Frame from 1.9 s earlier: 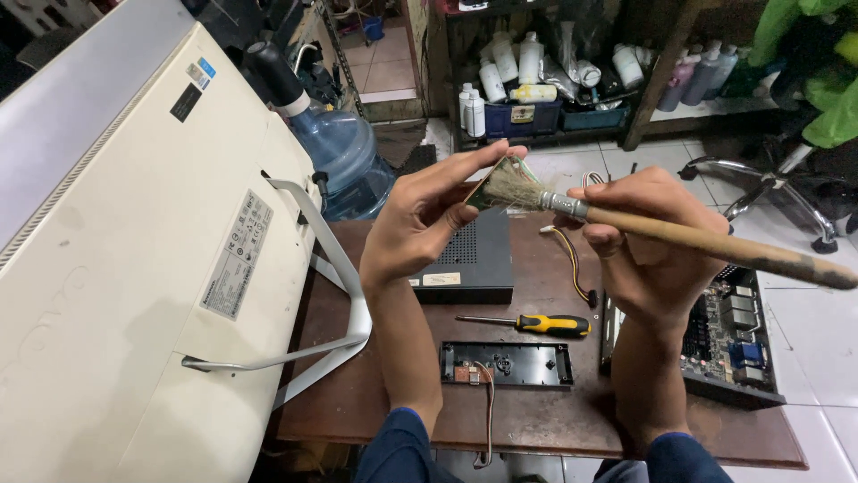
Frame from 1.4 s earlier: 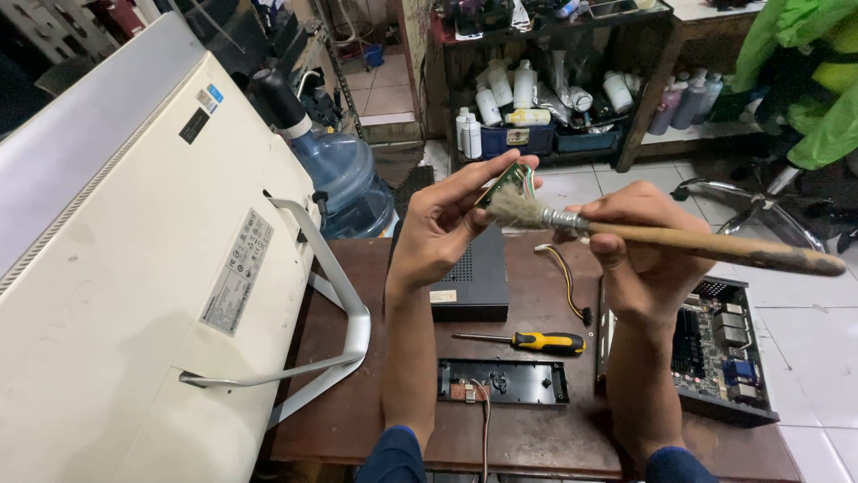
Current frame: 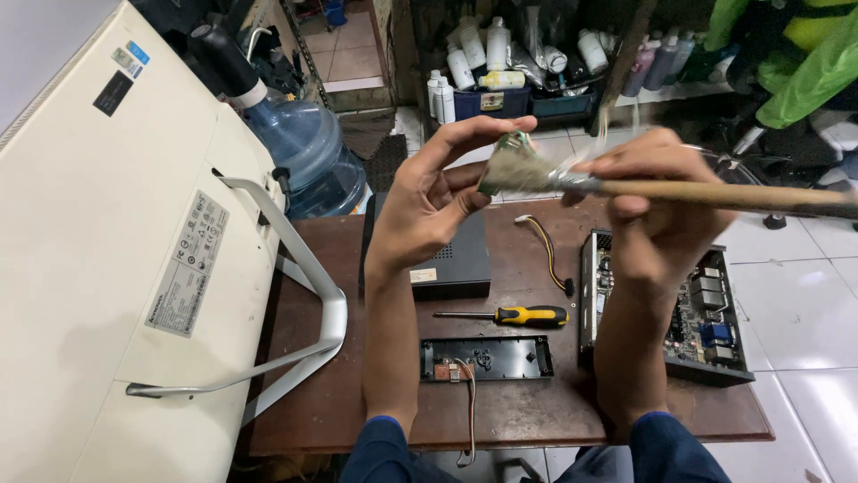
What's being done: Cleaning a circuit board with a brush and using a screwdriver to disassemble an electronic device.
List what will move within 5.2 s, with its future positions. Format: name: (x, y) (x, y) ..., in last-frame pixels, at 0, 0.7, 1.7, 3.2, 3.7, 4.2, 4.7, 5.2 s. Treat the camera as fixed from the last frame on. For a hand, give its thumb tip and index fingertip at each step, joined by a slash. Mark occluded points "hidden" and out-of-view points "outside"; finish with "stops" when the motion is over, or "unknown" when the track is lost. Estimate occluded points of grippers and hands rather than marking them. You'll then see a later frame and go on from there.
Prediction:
wooden-handled paintbrush: (657, 190) (642, 189) (634, 206) (658, 188) (655, 194) (651, 192) (661, 199) (656, 189)
small green circuit board with cable: (507, 158) (507, 169) (511, 167) (503, 151) (505, 165) (494, 150) (499, 179) (493, 202)
left hand: (499, 191)/(507, 131) (500, 196)/(512, 147) (486, 199)/(511, 148) (506, 178)/(487, 162) (502, 204)/(488, 174) (493, 163)/(516, 124) (495, 199)/(508, 156) (497, 232)/(496, 174)
right hand: (622, 197)/(611, 173) (614, 202)/(600, 181) (597, 216)/(585, 190) (619, 185)/(615, 160) (612, 194)/(605, 167) (608, 193)/(607, 163) (661, 212)/(652, 177) (654, 195)/(650, 169)

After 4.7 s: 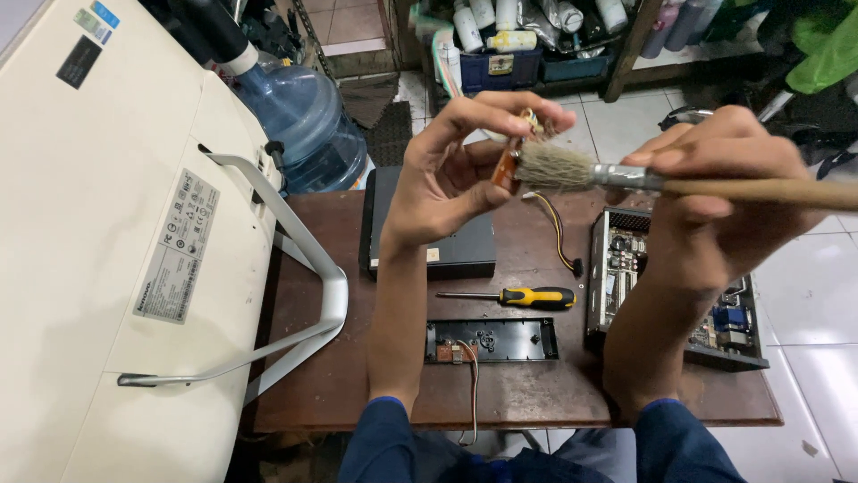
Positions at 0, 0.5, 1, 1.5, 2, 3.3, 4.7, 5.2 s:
wooden-handled paintbrush: (697, 188) (691, 175) (676, 177) (502, 227) (476, 221) (473, 251) (463, 261) (474, 271)
small green circuit board with cable: (509, 164) (502, 188) (514, 205) (475, 259) (479, 264) hidden (474, 288) (472, 287)
left hand: (505, 187)/(521, 137) (506, 222)/(505, 156) (519, 230)/(519, 182) (482, 286)/(482, 234) (465, 272)/(481, 235) (450, 280)/(492, 248) (440, 296)/(483, 265) (451, 288)/(496, 271)
right hand: (698, 205)/(687, 161) (690, 184)/(684, 150) (615, 191)/(615, 174) (490, 254)/(496, 242) (468, 235)/(478, 231) (462, 262)/(464, 268) (462, 269)/(462, 281) (473, 277)/(478, 289)

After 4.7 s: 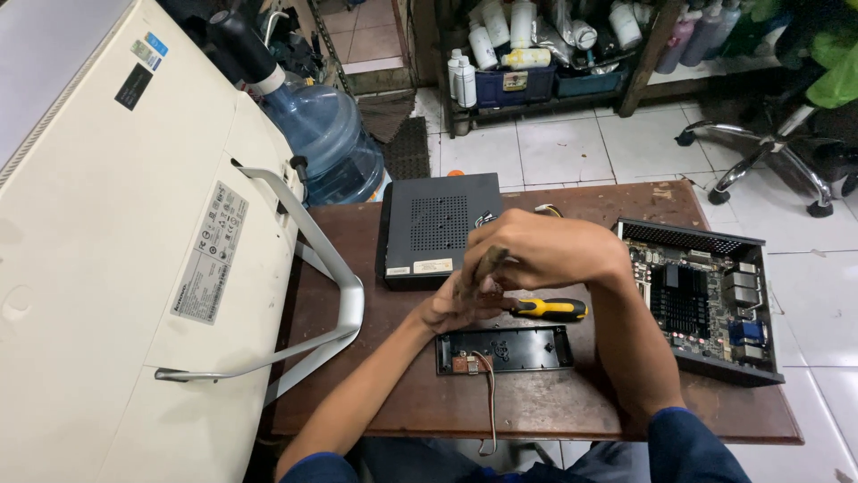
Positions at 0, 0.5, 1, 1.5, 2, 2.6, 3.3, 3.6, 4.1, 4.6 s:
wooden-handled paintbrush: (477, 272) (488, 282) (505, 271) (496, 279) (487, 284) (501, 272) (507, 251) (502, 255) (486, 266) (537, 227)
small green circuit board with cable: (488, 299) (485, 298) (482, 297) (479, 300) hidden hidden (461, 267) (466, 264) (465, 275) (477, 249)
left hand: (454, 306)/(496, 277) (466, 299)/(510, 283) (471, 296)/(512, 274) (474, 305)/(508, 282) (467, 300)/(505, 283) (467, 293)/(505, 275) (494, 269)/(487, 247) (486, 264)/(478, 246) (498, 276)/(488, 253) (485, 259)/(478, 238)
right hand: (476, 280)/(476, 292) (486, 288)/(491, 299) (505, 281)/(520, 286) (502, 282)/(509, 297) (481, 285)/(483, 301) (500, 275)/(499, 294) (511, 255)/(494, 261) (507, 264)/(503, 275) (495, 268)/(496, 281) (542, 238)/(531, 247)

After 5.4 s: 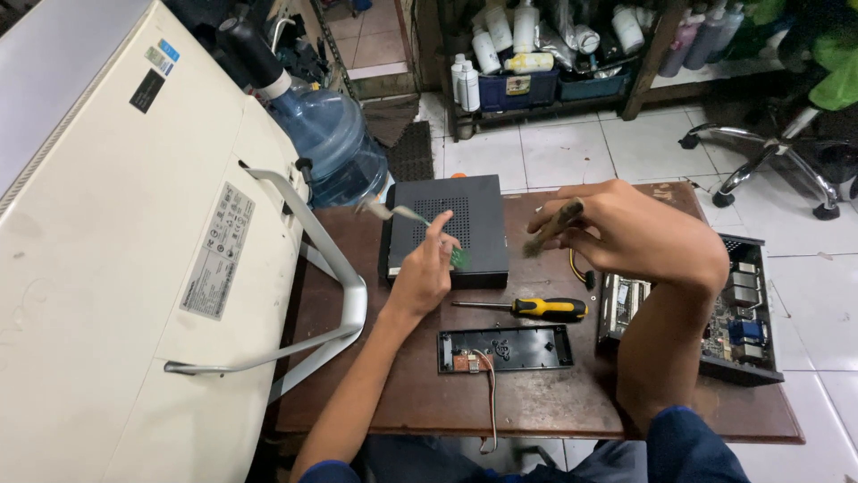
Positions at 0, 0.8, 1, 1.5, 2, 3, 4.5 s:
wooden-handled paintbrush: (551, 228) (553, 239) (556, 237) (542, 232) (445, 309) (522, 336) (536, 324)
small green circuit board with cable: (457, 258) (486, 264) (493, 265) (511, 269) stops
black plastic front panel with wired board: (504, 349) (504, 349) (504, 349) (506, 353) (509, 352) (472, 299) (473, 305)
left hand: (449, 245)/(449, 214) (527, 277)/(532, 286) (543, 281)/(528, 280) (484, 328)/(493, 312) (483, 327)/(480, 318) (449, 285)/(448, 287) (450, 288)/(452, 292)
right hand: (565, 234)/(528, 245) (558, 254)/(532, 249) (561, 250)/(533, 243) (543, 246)/(525, 248) (443, 322)/(442, 324) (513, 336)/(509, 328) (527, 322)/(519, 322)

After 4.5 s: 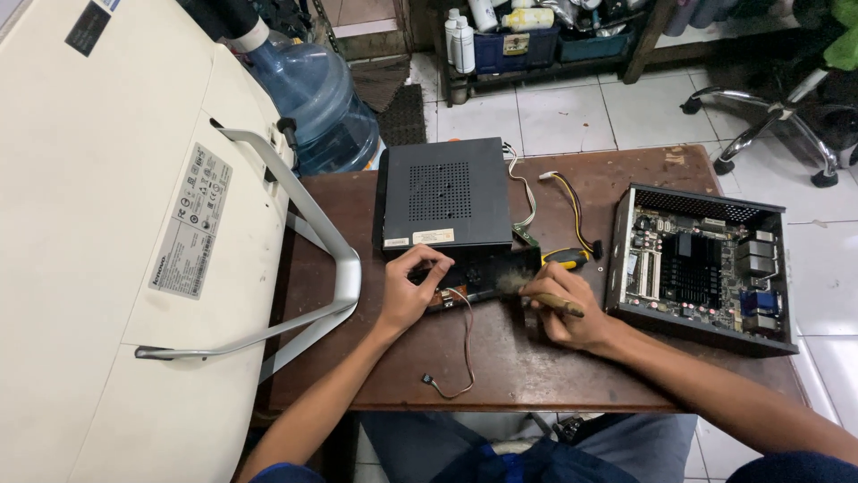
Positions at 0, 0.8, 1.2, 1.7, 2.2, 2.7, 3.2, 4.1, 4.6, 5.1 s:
wooden-handled paintbrush: (540, 297) (539, 305) (548, 299) (559, 295) (536, 319) (556, 292) (554, 297) (541, 315) (523, 333) (537, 321)
black plastic front panel with wired board: (476, 278) (476, 267) (475, 265) (475, 265) (481, 268) (472, 262) (466, 260) (486, 278) (505, 286) (502, 276)
left hand: (449, 258)/(451, 263) (436, 252)/(440, 261) (432, 251)/(437, 260) (428, 249)/(434, 258) (439, 256)/(443, 267) (430, 253)/(433, 262) (414, 248)/(421, 258) (452, 268)/(450, 274) (462, 275)/(475, 276) (457, 273)/(467, 268)
right hand: (531, 294)/(523, 294) (530, 308)/(522, 301) (536, 292)/(530, 288) (542, 298)/(539, 282) (512, 326)/(520, 316) (544, 285)/(535, 281) (534, 293)/(541, 284) (512, 317)/(522, 304) (511, 331)/(497, 331) (525, 324)/(510, 321)

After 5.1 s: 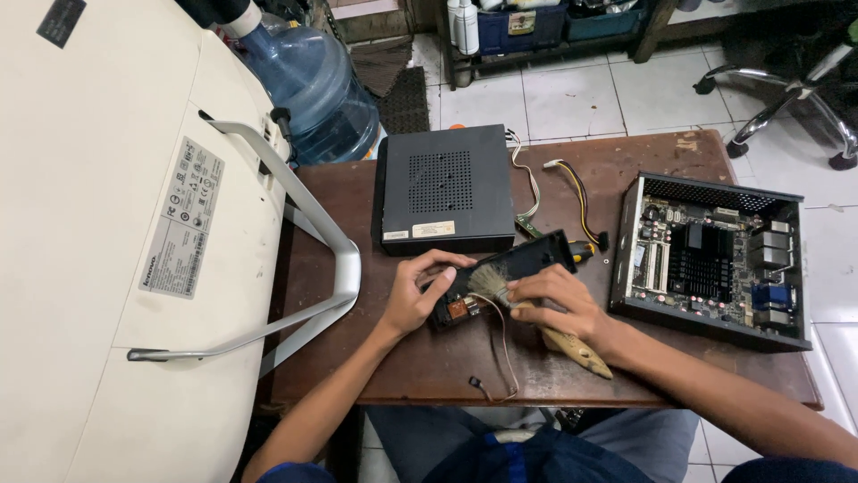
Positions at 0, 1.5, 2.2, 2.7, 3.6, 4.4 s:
wooden-handled paintbrush: (539, 319) (551, 371) (496, 355) stops
black plastic front panel with wired board: (501, 275) (488, 250) (475, 232) (490, 239) (479, 259) (434, 217)
yellow and black screwdriver: (574, 250) (574, 250) (574, 250) (574, 250) (574, 250) (511, 267)
left hand: (457, 268)/(467, 262) (430, 246)/(438, 247) (425, 246)/(430, 245) (437, 259)/(449, 257) (451, 267)/(452, 242) (413, 242)/(406, 213)
right hand: (525, 322)/(511, 318) (520, 357)/(519, 358) (505, 344)/(487, 350) (505, 309)/(493, 296) (510, 291)/(500, 280) (520, 287)/(529, 250)

